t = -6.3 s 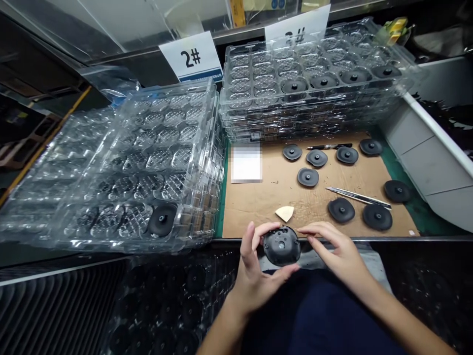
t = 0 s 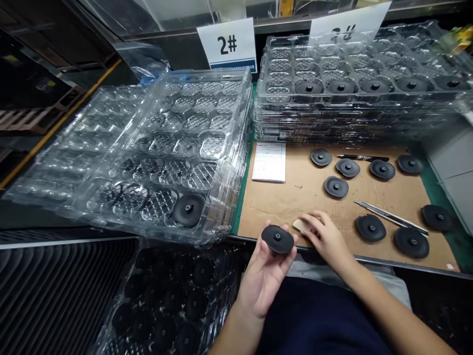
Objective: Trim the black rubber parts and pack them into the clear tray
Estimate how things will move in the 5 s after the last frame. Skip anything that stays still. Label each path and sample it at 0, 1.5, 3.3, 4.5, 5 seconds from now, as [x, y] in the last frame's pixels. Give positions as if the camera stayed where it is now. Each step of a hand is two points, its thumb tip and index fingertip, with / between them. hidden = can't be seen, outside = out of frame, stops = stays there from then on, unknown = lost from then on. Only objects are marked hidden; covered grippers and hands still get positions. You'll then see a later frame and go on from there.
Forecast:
cream wedge-shaped sponge: [300, 226] [434, 230] [393, 224] [378, 253] [394, 270]
black rubber disc: [277, 239] [395, 285] [361, 279] [326, 260] [332, 257]
left hand: [263, 239]/[270, 223] [409, 294]/[382, 253] [357, 287]/[351, 243] [313, 266]/[318, 233] unknown
right hand: [306, 228]/[300, 219] [418, 244]/[393, 227] [392, 231]/[364, 220] [376, 249]/[358, 238] [387, 275]/[357, 263]

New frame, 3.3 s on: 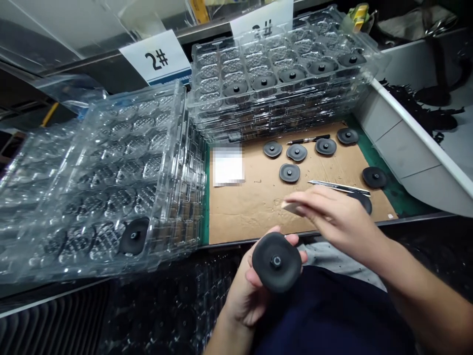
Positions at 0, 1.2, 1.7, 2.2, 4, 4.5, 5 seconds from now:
cream wedge-shaped sponge: [291, 207] [305, 231] [251, 249] [251, 270] [270, 218] [303, 214] [287, 211]
black rubber disc: [276, 262] [262, 251] [267, 247] [272, 243] [276, 253] [268, 254] [260, 253]
left hand: [258, 274]/[280, 229] [240, 262]/[261, 226] unknown
right hand: [303, 211]/[284, 206] [308, 227]/[297, 220] [283, 255]/[262, 251] [277, 263]/[254, 260] [289, 227]/[271, 222] [302, 223]/[288, 211] [260, 233]/[247, 236]

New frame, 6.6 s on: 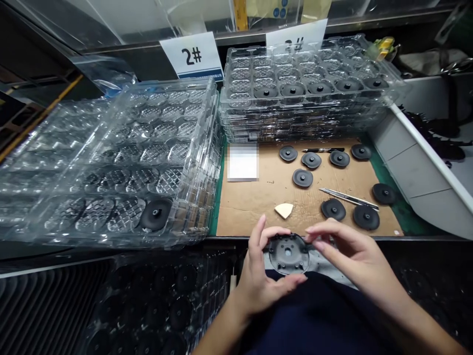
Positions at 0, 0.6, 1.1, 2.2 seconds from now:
black rubber disc: [288, 253] [298, 273] [295, 250] [301, 245]
left hand: [303, 282]/[262, 219] [320, 308]/[285, 222] [306, 271]/[270, 225] [308, 259]/[303, 235]
right hand: [314, 244]/[306, 234] [318, 284]/[317, 271] [326, 261]/[319, 257] [324, 252]/[325, 253]

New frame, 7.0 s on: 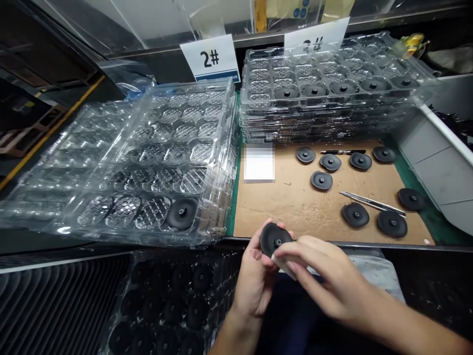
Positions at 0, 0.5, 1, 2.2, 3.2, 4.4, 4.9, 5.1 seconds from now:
cream wedge-shaped sponge: [284, 263] [318, 223] [340, 193] [324, 222] [323, 221] [342, 217] [309, 228] [314, 227]
black rubber disc: [276, 242] [304, 239] [337, 235] hidden [311, 238] [315, 222] [309, 254] [309, 253]
right hand: [283, 256]/[266, 247] [340, 247]/[319, 238] [350, 204]/[334, 198] [336, 230]/[313, 232] [329, 236]/[309, 226] [348, 220]/[339, 210] [329, 238]/[311, 237] [333, 240]/[310, 238]

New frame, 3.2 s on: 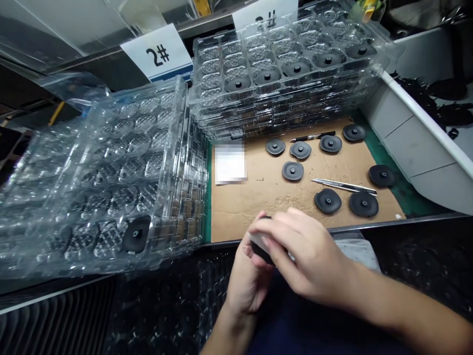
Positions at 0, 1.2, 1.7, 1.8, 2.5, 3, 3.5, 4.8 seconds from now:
cream wedge-shaped sponge: [258, 240] [303, 219] [243, 250] [249, 247] [292, 238] [287, 230] [283, 222] hidden
black rubber disc: [263, 250] [260, 237] [257, 271] [257, 270] [256, 264] [257, 272] [250, 253] [254, 279]
left hand: [264, 247]/[258, 216] [238, 245]/[265, 213] [259, 261]/[273, 232] unknown
right hand: [269, 252]/[251, 244] [309, 220]/[301, 211] [264, 258]/[250, 257] [269, 258]/[249, 259] [299, 239]/[289, 232] [258, 252]/[239, 251] [286, 218]/[279, 213] [252, 259]/[232, 257]

